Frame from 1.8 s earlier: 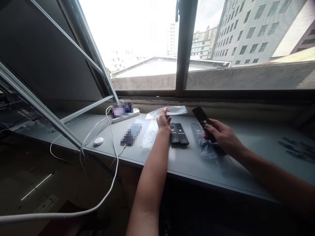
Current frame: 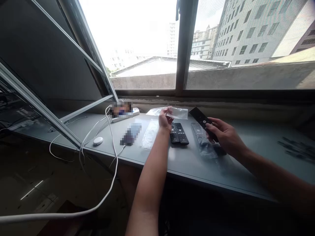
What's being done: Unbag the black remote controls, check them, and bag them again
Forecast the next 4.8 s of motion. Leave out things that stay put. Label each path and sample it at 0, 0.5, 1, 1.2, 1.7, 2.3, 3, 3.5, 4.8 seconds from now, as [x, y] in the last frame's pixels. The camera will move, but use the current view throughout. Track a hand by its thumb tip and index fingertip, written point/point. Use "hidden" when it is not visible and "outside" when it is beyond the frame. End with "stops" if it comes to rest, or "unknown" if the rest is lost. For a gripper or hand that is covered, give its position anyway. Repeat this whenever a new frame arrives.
black remote control: [204, 123] [199, 124] [197, 123] [190, 120] [190, 121] [191, 119] [194, 116] [194, 115] [191, 118]
clear plastic bag: [168, 113] [172, 110] [173, 109] [167, 106] [177, 106] [179, 105] [181, 103] [186, 105] [182, 112]
left hand: [168, 109]/[170, 107] [181, 108]/[183, 109] [189, 111]/[189, 113] [181, 107]/[181, 109] [195, 116]/[193, 118] [183, 107]/[181, 108] [189, 110]/[184, 116] [197, 118]/[190, 123] [180, 105]/[181, 109]
right hand: [206, 124]/[203, 119] [202, 127]/[198, 124] [201, 127]/[199, 124] [200, 128]/[199, 131] [198, 130]/[196, 133] [199, 129]/[197, 131] [200, 127]/[199, 129] [201, 126]/[200, 127] [199, 128]/[198, 131]

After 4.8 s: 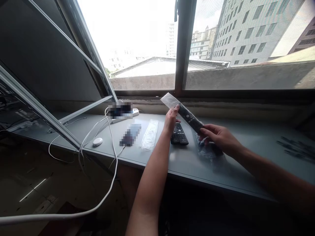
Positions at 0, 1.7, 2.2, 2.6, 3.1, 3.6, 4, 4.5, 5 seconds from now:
black remote control: [190, 119] [185, 118] [187, 118] [187, 118] [187, 119] [177, 113] [181, 116] [184, 116] [191, 117]
clear plastic bag: [182, 112] [186, 118] [190, 119] [190, 120] [190, 120] [183, 115] [185, 118] [190, 118] [196, 120]
left hand: [180, 105]/[181, 109] [201, 128]/[200, 124] [189, 111]/[193, 113] [188, 109]/[190, 114] [196, 116]/[198, 120] [180, 107]/[184, 108] [185, 109]/[189, 112] [183, 112]/[180, 113] [188, 113]/[188, 106]
right hand: [199, 129]/[197, 131] [197, 131]/[196, 132] [199, 130]/[202, 136] [197, 132]/[197, 133] [199, 131]/[200, 138] [212, 117]/[206, 120] [202, 127]/[202, 125] [206, 123]/[207, 121] [216, 118]/[212, 119]

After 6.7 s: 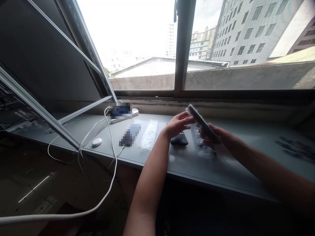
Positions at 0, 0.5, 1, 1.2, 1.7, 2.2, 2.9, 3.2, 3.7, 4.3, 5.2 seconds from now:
black remote control: [203, 124] [198, 127] [198, 126] [198, 122] [212, 131] [200, 132] [193, 137] stops
clear plastic bag: [205, 127] [201, 132] [201, 132] [200, 129] [216, 131] [202, 136] [195, 143] [193, 144] [196, 145] stops
left hand: [195, 117]/[196, 113] [194, 117]/[194, 118] [194, 116]/[191, 114] [190, 111]/[191, 111] [183, 108]/[186, 109] [180, 107]/[181, 108] [182, 111]/[181, 112] [186, 119]/[185, 116] [179, 124]/[178, 126] [181, 125]/[180, 125] [185, 123]/[180, 119]
right hand: [205, 123]/[200, 130] [198, 127]/[197, 129] [197, 130]/[195, 129] [199, 129]/[196, 128] [200, 133]/[200, 126] [198, 129]/[194, 124] [192, 138]/[188, 137] [192, 139]/[190, 141] [192, 141]/[187, 141] [192, 143]/[187, 139] [191, 143]/[186, 137]

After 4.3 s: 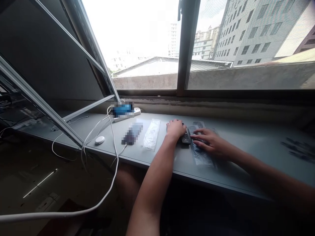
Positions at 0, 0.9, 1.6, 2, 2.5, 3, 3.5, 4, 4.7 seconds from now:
clear plastic bag: [152, 134] [152, 134] [152, 134] [152, 134] [150, 135] [154, 130] [190, 119] [190, 119] [187, 116]
left hand: [183, 125]/[182, 124] [188, 122]/[182, 119] [188, 120]/[186, 122] [188, 122]/[184, 123] [166, 123]/[163, 124] [167, 115]/[168, 113] [186, 108]/[186, 105] [176, 112]/[177, 110] [174, 110]/[174, 108]
right hand: [195, 142]/[189, 138] [194, 142]/[189, 136] [194, 141]/[189, 137] [194, 141]/[190, 136] [194, 141]/[189, 136] [195, 141]/[190, 135] [200, 140]/[192, 135] [202, 131]/[206, 122] [209, 127]/[209, 126]

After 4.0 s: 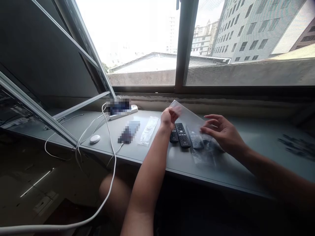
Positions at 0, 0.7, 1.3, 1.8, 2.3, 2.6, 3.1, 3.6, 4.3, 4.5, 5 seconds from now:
clear plastic bag: [188, 117] [185, 113] [189, 113] [186, 115] [186, 116] [181, 112] [182, 111] [188, 116] [191, 117] [193, 117] [190, 118]
left hand: [174, 110]/[174, 107] [172, 107]/[172, 105] [198, 115]/[196, 116] [184, 107]/[188, 105] [193, 113]/[195, 112] [186, 108]/[185, 110] [185, 107]/[185, 108] [193, 111]/[192, 114] [186, 110]/[186, 114] [180, 106]/[181, 110] [180, 108]/[182, 111]
right hand: [201, 129]/[205, 119] [208, 125]/[208, 123] [206, 127]/[200, 123] [205, 127]/[200, 125] [206, 125]/[201, 120] [205, 127]/[201, 119] [205, 126]/[201, 116] [200, 132]/[194, 123] [200, 133]/[193, 125] [199, 133]/[194, 122] [198, 136]/[192, 127]

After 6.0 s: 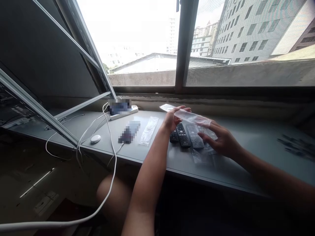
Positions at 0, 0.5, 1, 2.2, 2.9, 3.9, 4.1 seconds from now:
black remote control: [183, 135] [183, 135] [183, 135] [185, 141] [188, 137] [183, 135] [184, 136]
clear plastic bag: [187, 116] [190, 116] [175, 109] stops
left hand: [181, 107]/[186, 107] [189, 110]/[191, 110] [169, 106]/[171, 105] stops
right hand: [199, 134]/[194, 123] [200, 133]/[196, 122] [193, 143]/[188, 138] [188, 159]/[181, 145] [192, 144]/[184, 138] [187, 147]/[179, 136] [184, 151]/[176, 135]

